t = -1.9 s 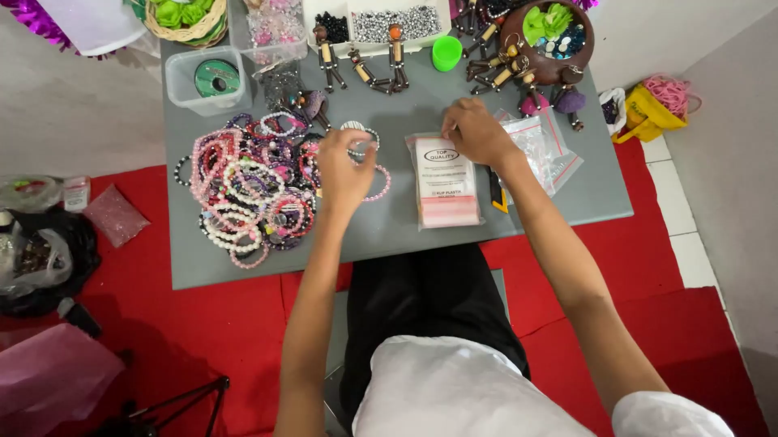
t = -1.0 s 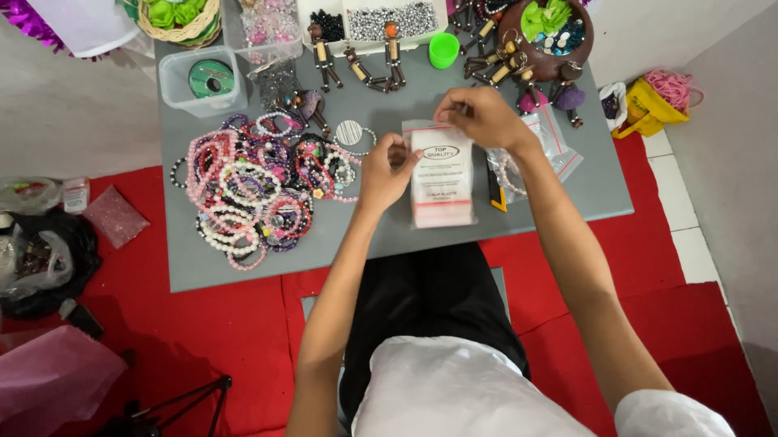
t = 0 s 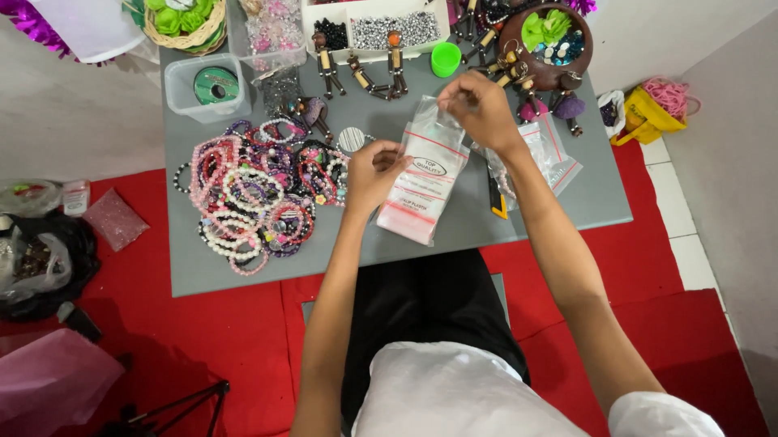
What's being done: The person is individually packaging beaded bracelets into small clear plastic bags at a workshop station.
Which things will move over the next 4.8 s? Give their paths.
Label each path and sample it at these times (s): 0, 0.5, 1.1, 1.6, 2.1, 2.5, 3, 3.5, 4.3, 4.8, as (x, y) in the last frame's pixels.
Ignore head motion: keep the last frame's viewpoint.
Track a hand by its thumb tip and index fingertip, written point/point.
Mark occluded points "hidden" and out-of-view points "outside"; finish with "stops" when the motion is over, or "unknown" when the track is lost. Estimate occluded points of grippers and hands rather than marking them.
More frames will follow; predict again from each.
labelled pack of zip bags: (422, 186) (421, 188) (421, 201) stops
small clear zip bag: (438, 121) (445, 93) (439, 123) (419, 153) (420, 169) (423, 163) (422, 155) (422, 152) (415, 146) (408, 157)
left hand: (411, 162)/(407, 151) (408, 160)/(400, 152) (405, 158)/(404, 146) (415, 156)/(411, 152) (421, 158)/(418, 158) (425, 157)/(420, 157) (416, 157)/(411, 158) (407, 161)/(402, 159) (400, 151)/(400, 131) (412, 169)/(411, 160)
right hand: (444, 102)/(441, 104) (483, 61)/(476, 66) (479, 90)/(476, 93) (430, 162)/(434, 146) (428, 168)/(428, 162) (431, 161)/(433, 163) (434, 160)/(437, 154) (442, 156)/(430, 159) (450, 152)/(446, 136) (434, 176)/(433, 151)

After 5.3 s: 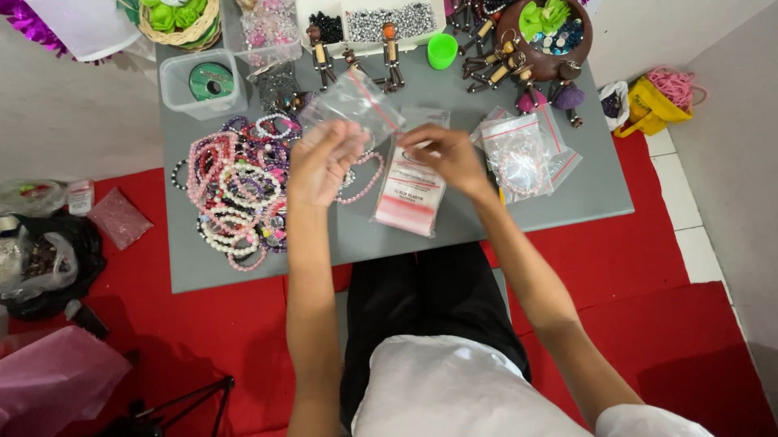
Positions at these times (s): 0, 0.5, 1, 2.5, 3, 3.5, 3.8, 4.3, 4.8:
small clear zip bag: (351, 113) (332, 113) (342, 115) (334, 124) (347, 142) (362, 144) (365, 148) (371, 148) (364, 125)
white bead bracelet with teal bead: (338, 171) (338, 171) (411, 145) (386, 145) (424, 125) (426, 140) (422, 150) (428, 152) (436, 122)
left hand: (338, 128)/(341, 126) (318, 123)/(322, 125) (330, 126)/(333, 127) (341, 132)/(340, 120) (357, 130)/(358, 124) (380, 142)/(377, 136) (385, 143)/(382, 138) (395, 143)/(388, 140) (384, 122)/(372, 123)
right hand: (408, 152)/(401, 143) (351, 181)/(357, 175) (409, 138)/(406, 130) (398, 130)/(389, 124) (438, 120)/(428, 103) (438, 124)/(421, 114) (435, 129)/(416, 121) (429, 135)/(416, 125) (434, 109)/(424, 96)

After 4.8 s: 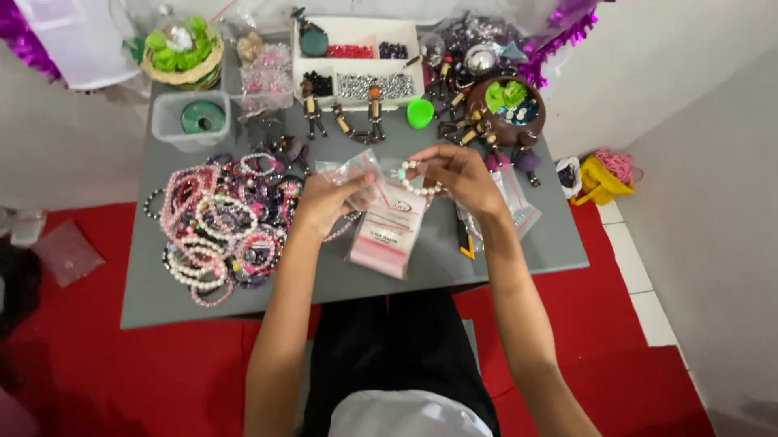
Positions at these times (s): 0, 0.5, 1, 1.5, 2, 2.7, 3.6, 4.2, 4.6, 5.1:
small clear zip bag: (354, 180) (359, 189) (351, 191) (356, 190) (357, 192) (357, 189) (365, 186) (357, 180) (363, 175) (370, 176)
white bead bracelet with teal bead: (421, 177) (421, 186) (418, 186) (420, 186) (413, 187) (411, 181) (404, 182) (397, 174) stops
left hand: (373, 178)/(362, 179) (379, 190)/(371, 190) (382, 185)/(374, 184) (379, 189)/(371, 186) (381, 187)/(374, 188) (382, 185)/(374, 187) (386, 189)/(379, 181) (380, 181)/(372, 175) (385, 177)/(374, 173) (385, 177)/(376, 173)
right hand: (418, 169)/(410, 158) (421, 175)/(410, 170) (416, 176)/(405, 170) (419, 178)/(410, 171) (407, 181)/(403, 171) (396, 185)/(395, 168) (400, 172)/(401, 161) (404, 174)/(406, 153) (397, 166)/(392, 154) (401, 172)/(398, 158)

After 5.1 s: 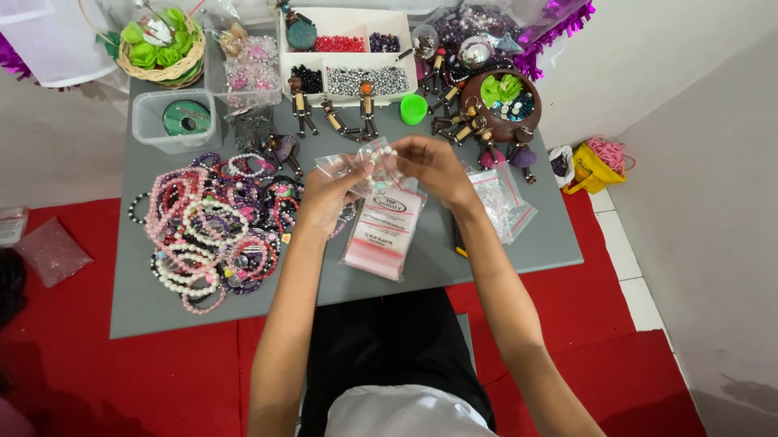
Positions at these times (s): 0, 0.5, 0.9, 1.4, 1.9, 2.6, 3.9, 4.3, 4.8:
small clear zip bag: (359, 169) (364, 166) (378, 160) (379, 168) (373, 175) (377, 180) (383, 172) (380, 185) (382, 184)
white bead bracelet with teal bead: (384, 168) (384, 164) (390, 158) (382, 170) (377, 179) (374, 183) (383, 172) (379, 195) (383, 196)
left hand: (375, 170)/(365, 165) (359, 166)/(359, 162) (350, 169)/(362, 160) (366, 185)/(360, 171) (369, 178)/(364, 170) (367, 178)/(365, 169) (364, 171)/(345, 141) (370, 172)/(371, 171) (370, 169)/(373, 169)
right hand: (391, 165)/(388, 150) (399, 155)/(396, 144) (412, 143)/(403, 133) (409, 157)/(398, 142) (389, 161)/(387, 150) (387, 173)/(384, 156) (394, 162)/(392, 157) (389, 177)/(384, 167) (382, 174)/(384, 165)

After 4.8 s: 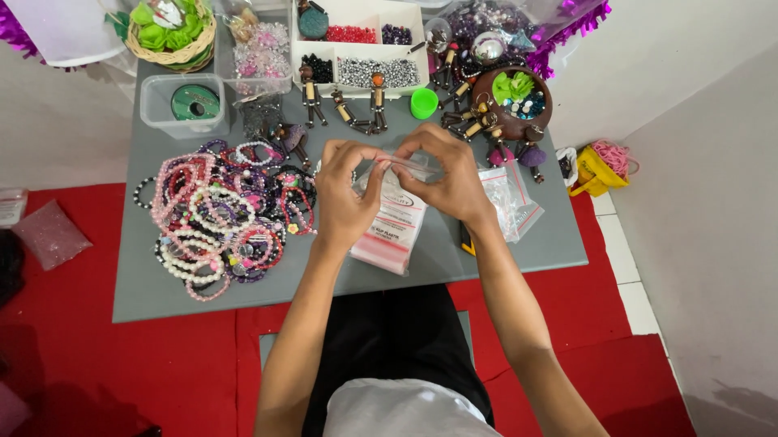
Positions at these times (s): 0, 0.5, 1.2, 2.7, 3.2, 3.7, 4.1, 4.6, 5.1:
small clear zip bag: (394, 176) (398, 170) (398, 172) (410, 189) (403, 164) (395, 165) (434, 158) (464, 168) (452, 165)
white bead bracelet with teal bead: (394, 188) (390, 187) (390, 192) (390, 204) (392, 194) (405, 186) (439, 172) (463, 180) (451, 184)
left hand: (381, 160)/(385, 161) (379, 159)/(377, 162) (385, 163)/(384, 161) (397, 166)/(396, 158) (370, 141)/(370, 134) (397, 189)/(390, 186) (379, 188)/(380, 173) (349, 184)/(352, 169) (354, 192)/(354, 181)
right hand: (394, 166)/(396, 158) (404, 166)/(404, 160) (408, 164)/(408, 163) (406, 165)/(410, 161) (411, 195)/(412, 184) (417, 181)/(413, 173) (455, 157)/(454, 150) (482, 180)/(485, 159) (456, 167)/(451, 162)

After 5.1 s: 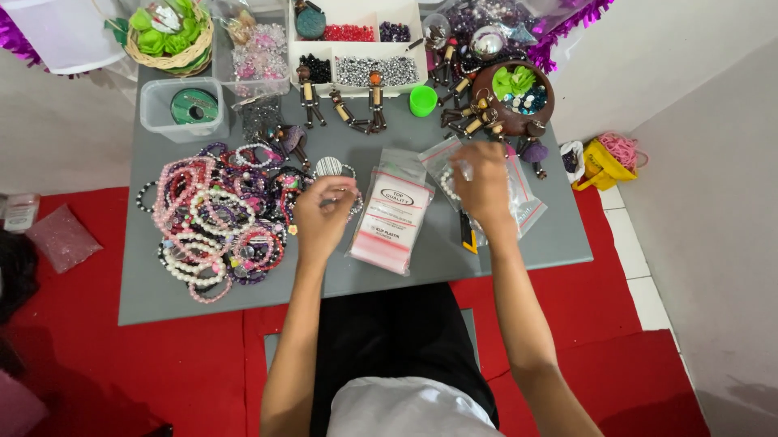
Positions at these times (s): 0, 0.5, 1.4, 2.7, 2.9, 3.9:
labelled pack of zip bags: (393, 222) (392, 223) (379, 253) stops
small clear zip bag: (402, 164) (400, 165) (387, 154) (362, 168) (366, 166) (399, 163)
left hand: (354, 194)/(354, 183) (392, 234)/(393, 228) (362, 174)/(362, 168) (378, 184)/(377, 188) (379, 180)/(382, 182) (387, 180)/(386, 186)
right hand: (457, 166)/(452, 161) (411, 165)/(412, 161) (428, 141)/(431, 133) (392, 188)/(388, 190) (394, 184)/(391, 187) (407, 179)/(406, 188)

